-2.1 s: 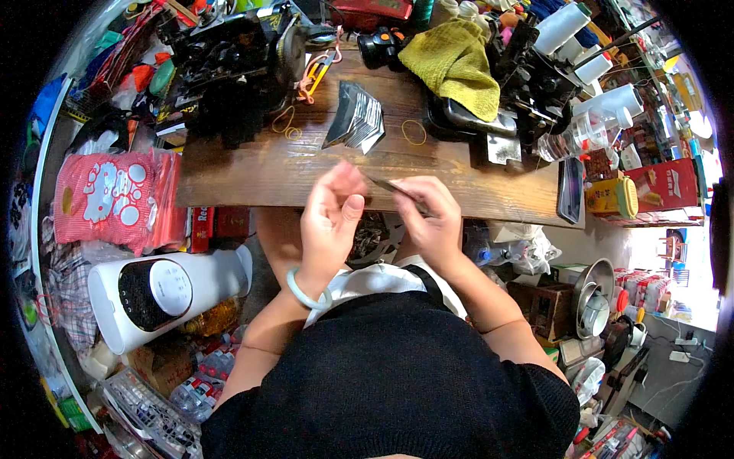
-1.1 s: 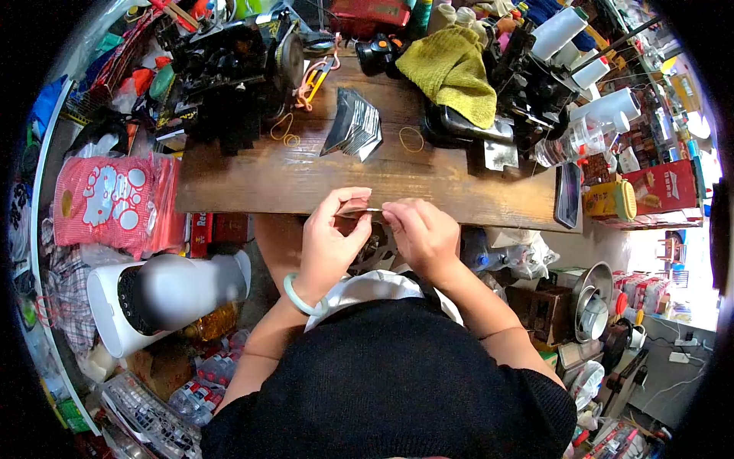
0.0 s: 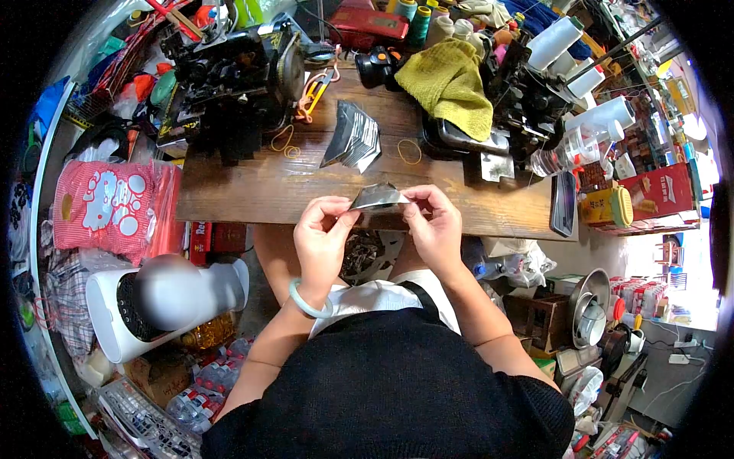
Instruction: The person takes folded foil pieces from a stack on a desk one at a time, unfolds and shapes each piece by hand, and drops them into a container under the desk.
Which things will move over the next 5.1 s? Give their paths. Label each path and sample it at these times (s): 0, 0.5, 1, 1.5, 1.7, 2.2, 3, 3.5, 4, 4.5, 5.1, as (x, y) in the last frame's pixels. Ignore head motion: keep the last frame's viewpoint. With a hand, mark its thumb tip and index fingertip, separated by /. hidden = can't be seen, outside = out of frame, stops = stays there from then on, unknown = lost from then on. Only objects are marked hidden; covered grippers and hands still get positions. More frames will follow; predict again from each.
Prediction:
folded silver foil piece: (378, 197) (373, 190) (378, 196) (371, 205) (366, 207) (361, 222) (354, 250) hidden hidden hidden hidden
folded silver foil piece: hidden hidden hidden hidden hidden hidden (338, 133) (386, 229) (370, 205) (373, 215) (382, 212)
left hand: (353, 212)/(348, 208) (347, 200)/(341, 186) (350, 206)/(349, 193) (347, 201)/(348, 198) (354, 203)/(351, 197) (345, 209)/(358, 219) (333, 156)/(332, 149) (362, 232)/(383, 219) (372, 217)/(368, 194) (373, 219)/(369, 194) (374, 227)/(365, 211)
right hand: (403, 205)/(404, 196) (402, 203)/(406, 193) (403, 206)/(404, 201) (391, 207)/(400, 197) (384, 215)/(389, 214) (415, 194)/(406, 202) (365, 266)/(362, 255) (396, 222)/(382, 227) (378, 233)/(377, 209) (384, 228)/(377, 215) (409, 205)/(409, 195)

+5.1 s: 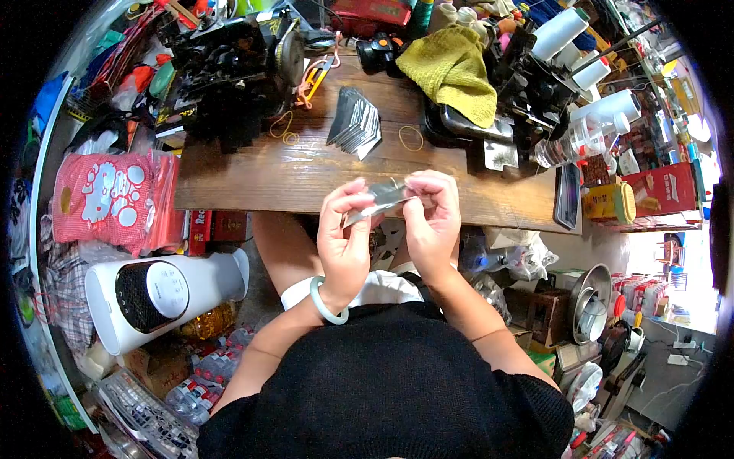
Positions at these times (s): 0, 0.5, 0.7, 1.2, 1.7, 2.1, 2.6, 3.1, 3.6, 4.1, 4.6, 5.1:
folded silver foil piece: (382, 199) (383, 182) (379, 187) (380, 176) (379, 172) (385, 176) (381, 169) (386, 176) (366, 185) (374, 179) (384, 199) hidden
left hand: (374, 214)/(364, 197) (351, 198)/(346, 181) (345, 193)/(344, 180) (352, 190)/(349, 173) (345, 181)/(342, 169) (357, 192)/(353, 190) (350, 175)/(343, 167) (356, 176)/(352, 175) (351, 180)/(348, 181) (380, 197)/(367, 209) (367, 196)/(369, 217) (340, 133)/(336, 125)
right hand: (411, 191)/(410, 181) (411, 195)/(415, 181) (408, 195)/(409, 187) (410, 188)/(414, 180) (407, 186)/(410, 182) (416, 183)/(419, 186) (405, 184)/(411, 182) (408, 185)/(414, 188) (392, 188)/(394, 173) (394, 175)/(398, 186) (400, 189)/(395, 195) (358, 242)/(359, 238)

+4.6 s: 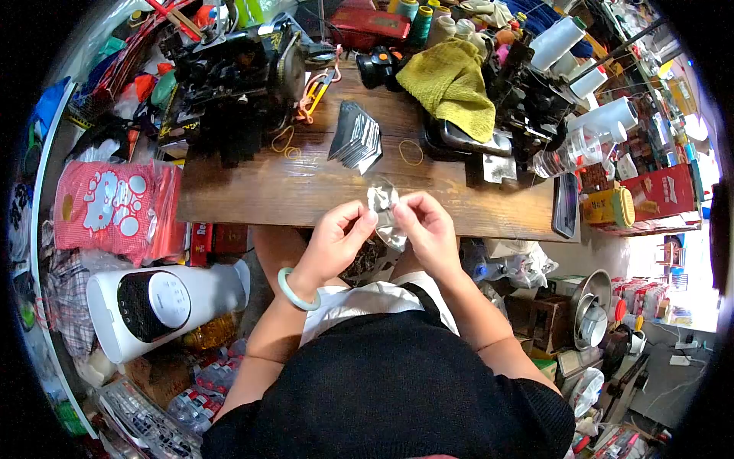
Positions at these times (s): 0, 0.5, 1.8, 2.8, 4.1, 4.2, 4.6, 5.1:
folded silver foil piece: hidden (344, 125) (370, 210) (366, 222) (378, 211) (379, 211) (368, 216) (357, 249)
left hand: (369, 211)/(370, 232) (341, 148)/(337, 140) (374, 219)/(374, 196) (372, 223)/(370, 210) (351, 207)/(352, 207) (354, 212)/(353, 208) (355, 220)/(354, 209) (335, 175)/(329, 161)
right hand: (400, 204)/(396, 210) (359, 254)/(360, 251) (387, 234)/(382, 218) (392, 224)/(388, 206) (403, 210)/(404, 206) (402, 213)/(403, 208) (382, 234)/(390, 217) (376, 257)/(374, 251)

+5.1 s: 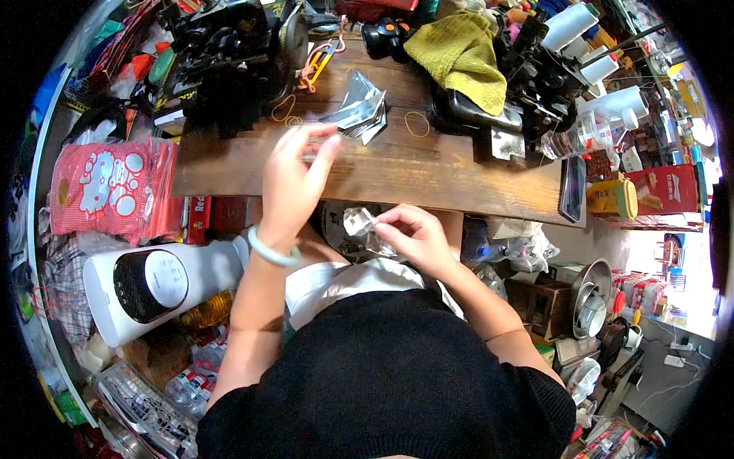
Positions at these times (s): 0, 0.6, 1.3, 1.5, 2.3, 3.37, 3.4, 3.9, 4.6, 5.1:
folded silver foil piece: (351, 115) (370, 104) (376, 181) (381, 201) (376, 180) (389, 175) (387, 173) (402, 166) (398, 177) (386, 178)
left hand: (337, 143)/(332, 129) (340, 116)/(349, 106) (370, 183)/(369, 161) (374, 184)/(373, 165) (376, 189)/(373, 167) (377, 185)/(362, 161) (373, 181)/(353, 155) (369, 185)/(364, 166) (365, 178)/(363, 172) (358, 177)/(355, 167)
right hand: (379, 230)/(377, 224) (361, 249)/(357, 236) (381, 209)/(385, 195) (391, 197)/(392, 195) (385, 206)/(383, 178) (413, 184)/(425, 161) (414, 183)/(424, 162) (425, 181)/(433, 159) (418, 177)/(418, 174) (403, 190)/(411, 169)

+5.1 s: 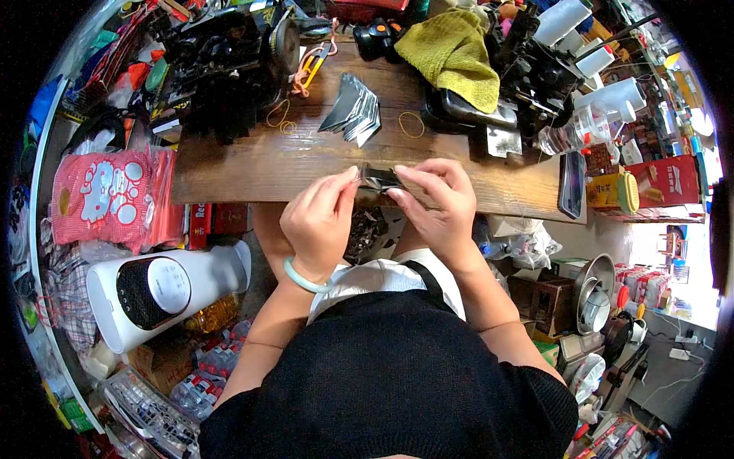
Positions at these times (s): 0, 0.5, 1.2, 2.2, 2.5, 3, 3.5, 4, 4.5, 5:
folded silver foil piece: (380, 180) (383, 191) (354, 242) hidden hidden hidden hidden hidden hidden hidden
folded silver foil piece: hidden hidden (343, 99) (361, 187) (365, 189) (361, 198) (388, 183) (383, 180) (383, 175) (374, 196)
left hand: (352, 180)/(349, 170) (374, 198)/(367, 203) (336, 119)/(335, 111) (369, 196)/(364, 172) (373, 204)/(364, 174) (367, 206)/(361, 178) (357, 197)/(345, 173) (355, 193)/(348, 180) (360, 189)/(357, 180) (354, 188)/(351, 188)
right hand: (397, 192)/(404, 171) (400, 184)/(402, 189) (358, 246)/(359, 239) (376, 217)/(378, 196) (380, 215)/(377, 202) (387, 207)/(387, 199) (412, 192)/(420, 176) (410, 189)/(415, 177) (412, 181)/(413, 177) (393, 195)/(402, 179)

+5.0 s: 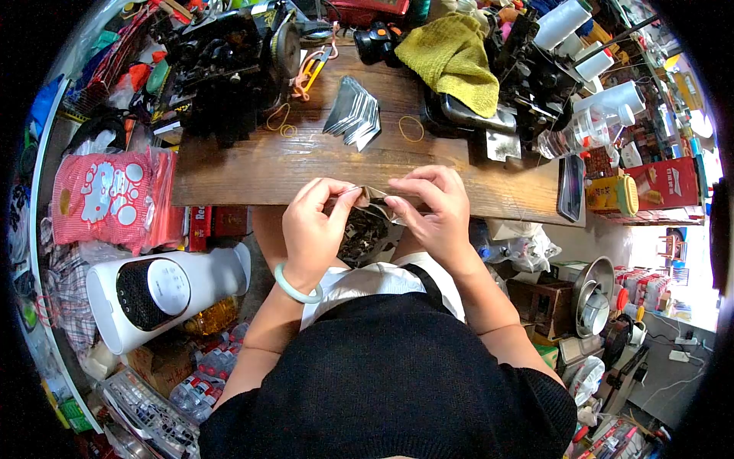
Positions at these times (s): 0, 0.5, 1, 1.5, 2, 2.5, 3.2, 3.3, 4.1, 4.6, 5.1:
folded silver foil piece: (374, 200) (381, 199) (360, 255) hidden hidden hidden hidden hidden hidden hidden hidden
folded silver foil piece: hidden hidden hidden (345, 105) (390, 229) (352, 191) (370, 203) (370, 201) (376, 213) (375, 209) (368, 202)
left hand: (354, 192)/(351, 192) (379, 210)/(366, 217) (334, 129)/(328, 115) (332, 120)/(331, 115) (369, 227)/(388, 218) (366, 203)/(365, 182) (375, 212)/(372, 182) (376, 213)/(373, 184) (379, 223)/(377, 195) (379, 226)/(382, 198) (367, 211)/(358, 188)
right hand: (392, 199)/(402, 183) (396, 192)/(398, 199) (380, 246)/(379, 242) (378, 224)/(381, 220) (408, 218)/(374, 223) (374, 222)/(373, 194) (386, 221)/(383, 205) (387, 223)/(383, 207) (393, 218)/(384, 215) (389, 225)/(383, 218) (388, 219)/(384, 206)

